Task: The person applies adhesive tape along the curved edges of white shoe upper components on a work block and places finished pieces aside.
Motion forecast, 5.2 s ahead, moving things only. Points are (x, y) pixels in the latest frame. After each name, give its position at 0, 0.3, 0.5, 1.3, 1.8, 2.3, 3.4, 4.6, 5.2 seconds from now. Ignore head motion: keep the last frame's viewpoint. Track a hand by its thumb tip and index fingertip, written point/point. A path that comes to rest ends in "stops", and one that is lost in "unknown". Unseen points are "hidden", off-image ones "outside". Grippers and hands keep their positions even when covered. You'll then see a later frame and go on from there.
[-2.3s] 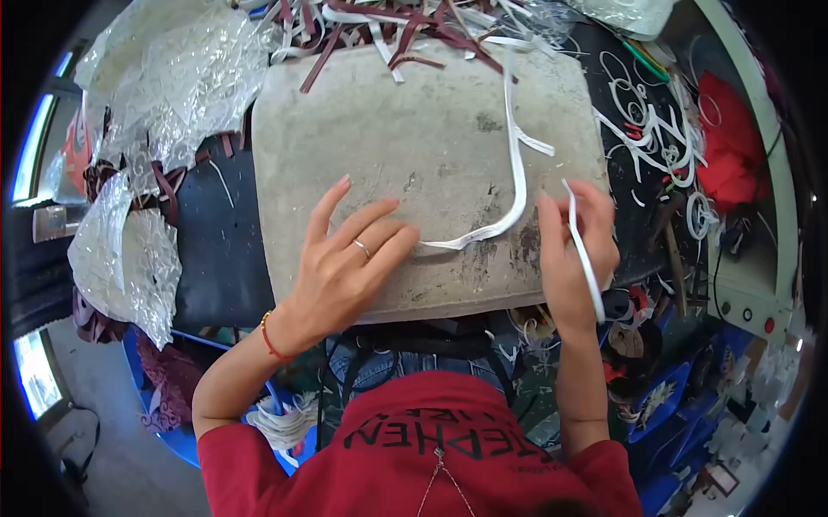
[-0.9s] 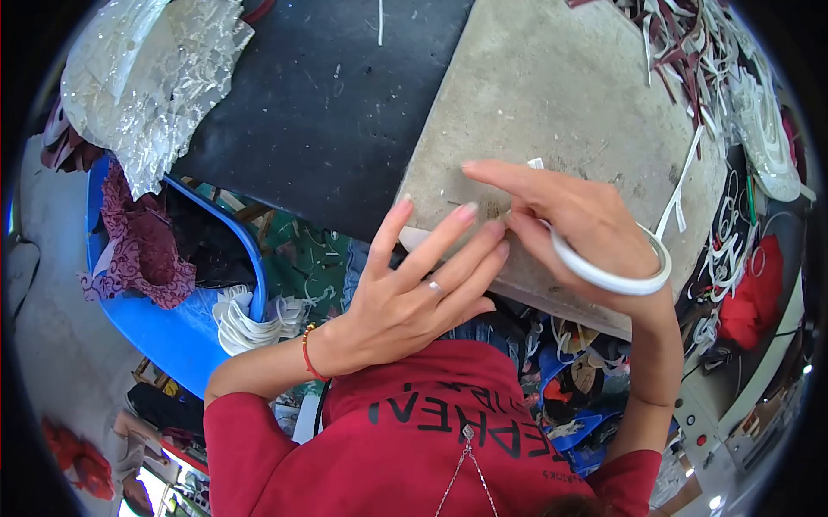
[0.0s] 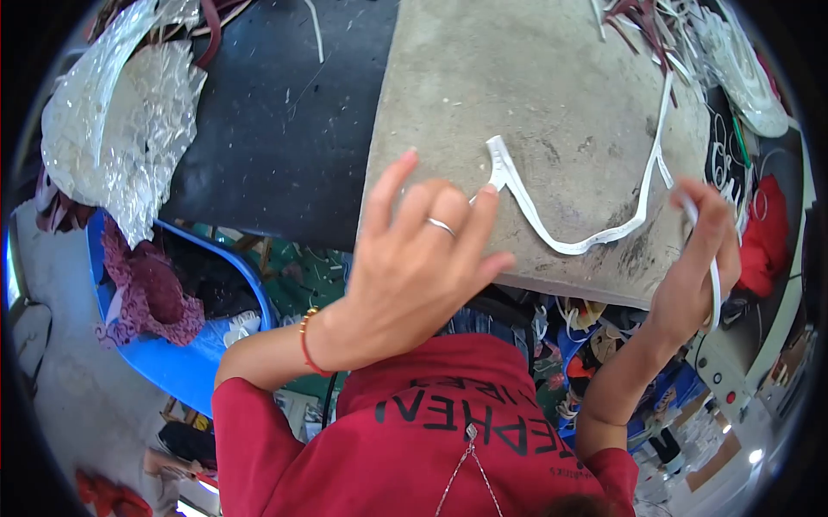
thin white tape roll: (709, 268) (594, 277) (586, 252) (577, 309) (607, 312) (616, 321) (622, 285) (591, 294) (601, 284)
white U-shaped shoe upper strip: (599, 240) (610, 235) (608, 229) (599, 244) (595, 243) (591, 248) (550, 228) (510, 218) (484, 200)
left hand: (484, 261)/(493, 192) (467, 241)/(484, 174) (471, 239)/(483, 169) (485, 268)/(522, 178) (503, 308)/(555, 249) (489, 282)/(542, 209) (500, 288)/(543, 238) (468, 289)/(521, 219) (493, 292)/(526, 235)
right hand: (693, 195)/(679, 184) (536, 181)/(571, 106) (520, 161)/(542, 96) (544, 237)/(557, 241) (570, 261)/(583, 250) (590, 269)/(597, 252) (578, 237)/(583, 233) (536, 240)/(545, 234) (550, 234)/(556, 226)

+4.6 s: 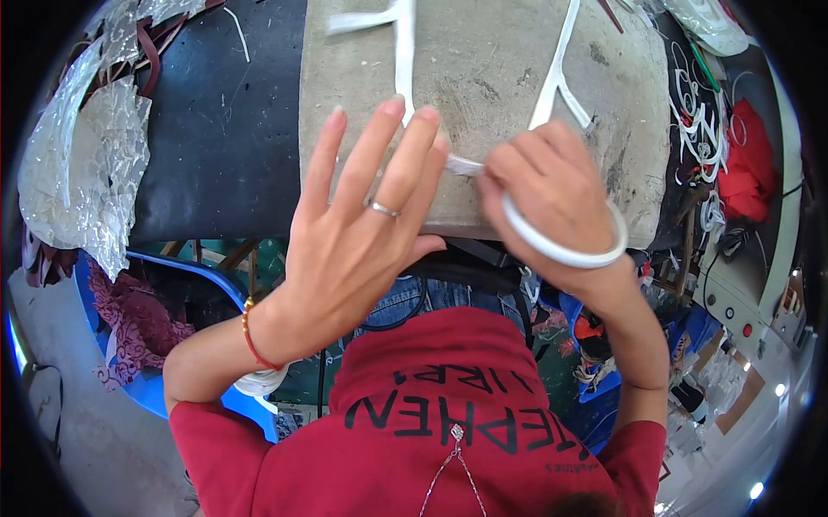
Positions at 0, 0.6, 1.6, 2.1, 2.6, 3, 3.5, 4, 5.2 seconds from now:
thin white tape roll: (564, 229) (574, 215) (582, 176) (615, 144) (636, 99) (659, 79) (710, 191) (680, 197) (713, 214)
white U-shaped shoe upper strip: (455, 164) (429, 157) (365, 132) (363, 153) (363, 163) (371, 166) (481, 218) (597, 245) (682, 171)
left hand: (431, 251)/(463, 160) (460, 250)/(478, 180) (454, 240)/(468, 174) (517, 251)/(529, 153) (566, 193)/(563, 96) (557, 198)/(565, 91) (623, 178)/(606, 109) (586, 197)/(614, 151) outside
right hand: (491, 183)/(497, 172) (505, 175)/(509, 164) (504, 151)/(503, 112) (544, 118)/(541, 90) (581, 90)/(582, 78) (609, 72)/(611, 71) (702, 136)/(691, 135) (634, 145)/(633, 98) (695, 158)/(705, 157)

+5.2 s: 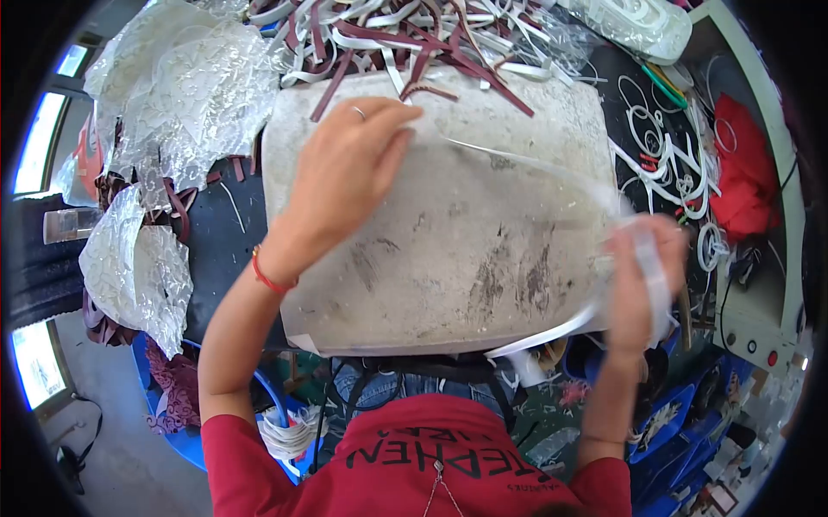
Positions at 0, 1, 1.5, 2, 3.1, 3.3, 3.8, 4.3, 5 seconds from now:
thin white tape roll: (651, 284) (716, 135) (736, 143) (733, 174) (503, 370) (553, 350) (461, 343) (391, 277) (387, 250)
white U-shaped shoe upper strip: (615, 246) (650, 165) (650, 165) (650, 165) (650, 165) (650, 165) hidden hidden hidden
white U-shaped shoe upper strip: hidden hidden (617, 96) (666, 85) (490, 295) (496, 291) (451, 291) (424, 279) (423, 297)
left hand: (403, 136)/(417, 114) outside (623, 15)/outside outside (398, 351)/(402, 299) (403, 365)/(394, 301) (366, 335)/(362, 314) (363, 350)/(351, 321) (395, 353)/(362, 307)
right hand: (619, 229)/(634, 222) (692, 61)/(691, 28) (629, 59)/(669, 42) (725, 67)/(731, 71) (439, 332)/(458, 315) (483, 301)/(485, 294) (405, 278)/(380, 232) (350, 294)/(322, 280) (356, 272)/(353, 257)

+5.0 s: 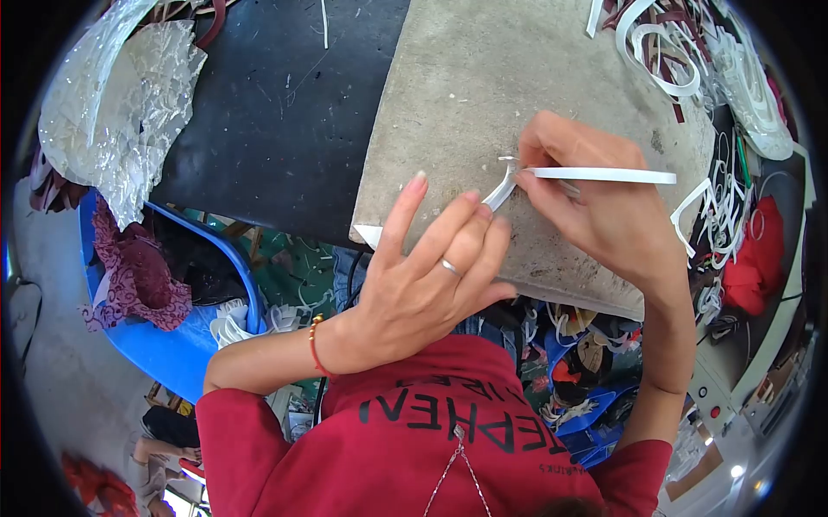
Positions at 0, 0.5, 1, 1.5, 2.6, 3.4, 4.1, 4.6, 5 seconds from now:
thin white tape roll: (604, 176) (706, 266) (612, 234) (633, 285) (650, 292) (583, 320) (598, 313) (606, 316) (582, 321)
white U-shaped shoe upper strip: (608, 246) (619, 240) (617, 228) (609, 225) (623, 239) (566, 244) (564, 238) (560, 228) (539, 226)
left hand: (496, 287)/(496, 219) (504, 253)/(509, 190) (478, 238)/(502, 163) (502, 270)/(502, 159) (533, 303)/(578, 219) (469, 289)/(520, 213) (469, 285)/(528, 232) (487, 289)/(542, 237) (458, 291)/(510, 228)
right hand: (528, 174)/(542, 155) (697, 187)/(694, 185) (549, 147)/(555, 92) (587, 210)/(597, 202) (615, 244)/(622, 240) (539, 261)/(555, 261) (569, 250)/(580, 259) (580, 252)/(588, 244) (534, 265)/(551, 260)

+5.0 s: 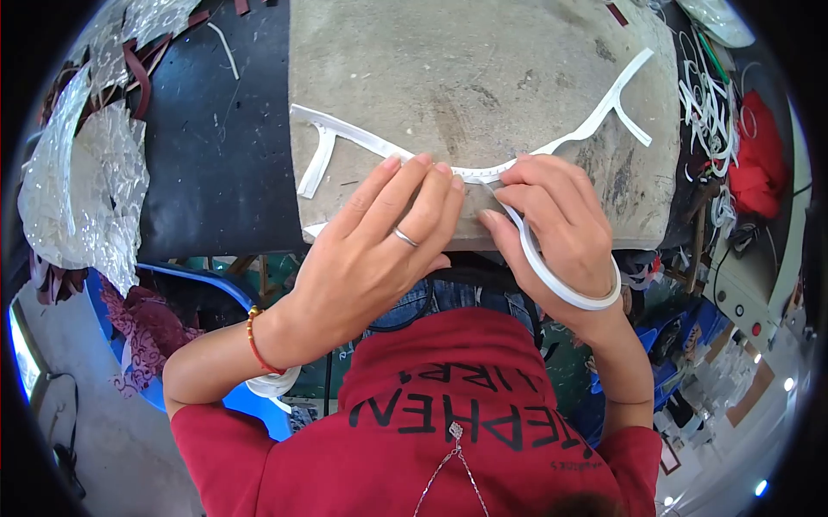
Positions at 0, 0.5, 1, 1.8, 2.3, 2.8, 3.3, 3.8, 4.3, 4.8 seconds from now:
thin white tape roll: (569, 262) (588, 226) (544, 266) (600, 204) (617, 188) (570, 233) (613, 167) (647, 115) (656, 88) (667, 99)
white U-shaped shoe upper strip: (492, 173) (492, 166) (434, 185) (442, 181) (447, 189) (401, 214) (381, 195) (405, 184) (445, 143) (460, 134)
left hand: (432, 265)/(460, 184) (458, 258)/(484, 179) (423, 266)/(440, 184) (478, 269)/(495, 190) (490, 256)/(513, 187) (462, 284)/(477, 205) (448, 265)/(473, 202) (540, 257)/(539, 176) (567, 220)/(561, 139) (571, 212)/(567, 121)
right hand: (499, 215)/(512, 204) (521, 172)/(530, 166) (461, 234)/(495, 197) (529, 188)/(535, 158) (552, 153)/(550, 145) (486, 215)/(504, 204) (540, 163)/(544, 155) (584, 125)/(582, 105) (598, 89)/(603, 82) (616, 73)/(625, 67)

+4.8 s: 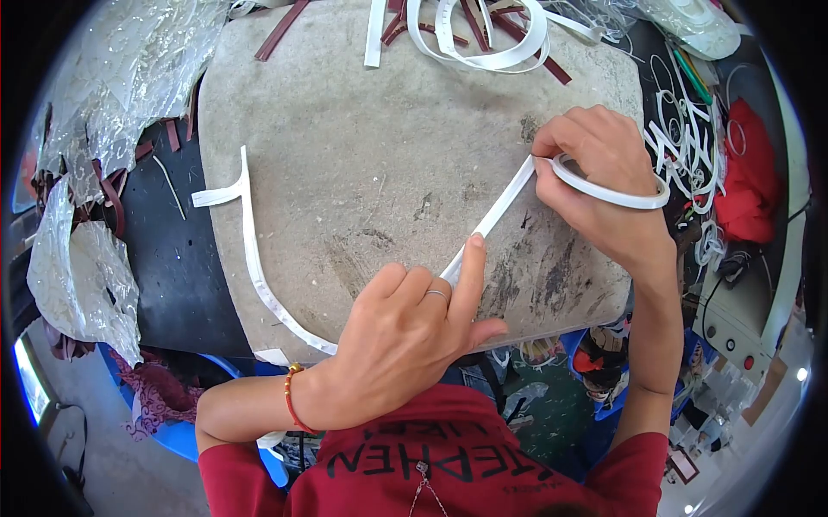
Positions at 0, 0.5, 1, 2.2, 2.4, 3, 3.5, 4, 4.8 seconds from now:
thin white tape roll: (609, 185) (714, 269) (611, 301) (563, 283) (572, 301) (637, 270) (738, 252) (595, 331) (511, 331)
white U-shaped shoe upper strip: (310, 340) (353, 360) (416, 351) (366, 379) (366, 379) (525, 198) (681, 164) stops
curled white shoe upper strip: (489, 32) (489, 32) (489, 32) (489, 32) (489, 32) outside (526, 236) (532, 258) (417, 255)
left hand: (484, 330)/(475, 241) (504, 297)/(498, 239) (496, 297)/(525, 251) (442, 249)/(467, 215) (442, 132)/(483, 94) outside (476, 301)/(516, 265) (516, 245)/(558, 198) (371, 276)/(346, 231)
right hand: (544, 161)/(554, 154) (708, 193)/(689, 189) (555, 236)/(572, 177) (512, 214)/(546, 181) (515, 230)/(549, 194) (605, 210)/(608, 185) (729, 189)/(728, 182) (575, 261)/(604, 252) (452, 259)/(477, 229)

